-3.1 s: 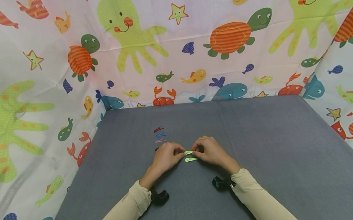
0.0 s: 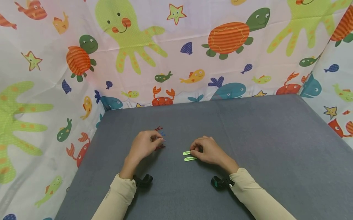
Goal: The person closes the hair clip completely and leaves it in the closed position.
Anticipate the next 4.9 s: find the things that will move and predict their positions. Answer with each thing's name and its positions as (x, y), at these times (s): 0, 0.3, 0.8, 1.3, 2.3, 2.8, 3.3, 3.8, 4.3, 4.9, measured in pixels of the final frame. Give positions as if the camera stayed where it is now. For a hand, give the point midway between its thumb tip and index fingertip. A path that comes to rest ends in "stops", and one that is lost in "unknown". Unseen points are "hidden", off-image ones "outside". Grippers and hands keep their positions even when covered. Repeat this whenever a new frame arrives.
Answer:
red snap hair clip: (161, 147) (161, 147) (161, 147) (161, 147) (160, 147) (160, 147) (160, 145) (167, 142) (174, 140) (178, 141)
left hand: (165, 139) (162, 141) (159, 145) (159, 148) (158, 150) (158, 149) (160, 148) (166, 145) (174, 141) (178, 143)
right hand: (192, 151) (191, 150) (186, 147) (171, 145) (165, 146) (165, 146) (166, 145) (173, 142) (178, 141) (182, 142)

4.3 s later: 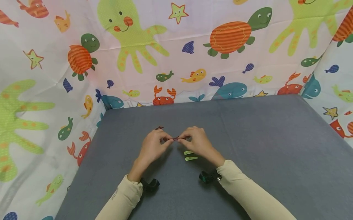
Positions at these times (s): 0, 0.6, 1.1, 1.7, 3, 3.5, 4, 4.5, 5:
red snap hair clip: (175, 139) (179, 140) (182, 141) (183, 140) (185, 144) (185, 145) (186, 144) (185, 141) (185, 141)
left hand: (175, 140) (179, 142) (182, 143) (182, 142) (185, 144) (186, 145) (187, 144) stops
right hand: (179, 140) (183, 142) (185, 140) (185, 141) (189, 145) (189, 146) (190, 144) (190, 142) (189, 142)

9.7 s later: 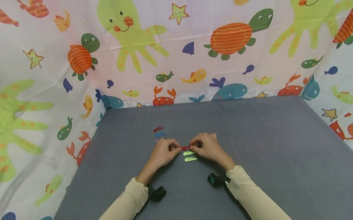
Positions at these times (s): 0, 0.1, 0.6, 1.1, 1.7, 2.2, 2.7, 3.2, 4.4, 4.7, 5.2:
pink snap hair clip: (158, 141) (158, 141) (158, 141) (158, 141) (158, 141) (162, 140) (161, 140) (161, 140) (167, 138) (173, 138) (178, 140)
left hand: (182, 148) (182, 148) (173, 143) (165, 139) (159, 139) (159, 140) (159, 140) (160, 141) (166, 139) (171, 140) (177, 141)
right hand: (191, 146) (191, 146) (188, 142) (181, 138) (171, 139) (167, 139) (165, 139) (165, 140) (171, 138) (177, 140) (183, 142)

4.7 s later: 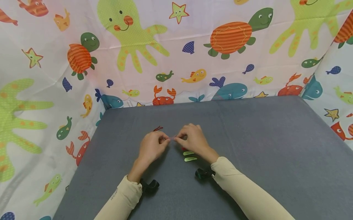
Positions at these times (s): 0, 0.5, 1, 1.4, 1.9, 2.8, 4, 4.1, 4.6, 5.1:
pink snap hair clip: (172, 138) (177, 139) (180, 139) (181, 139) (181, 138) (182, 141) (182, 140) (182, 140) stops
left hand: (171, 140) (177, 141) (180, 141) (181, 142) (181, 141) (182, 141) (184, 140) (183, 140) (182, 140) (181, 138)
right hand: (176, 140) (182, 142) (184, 143) (185, 142) (186, 137) (185, 141) (187, 141) (187, 141) (186, 138) (187, 136)

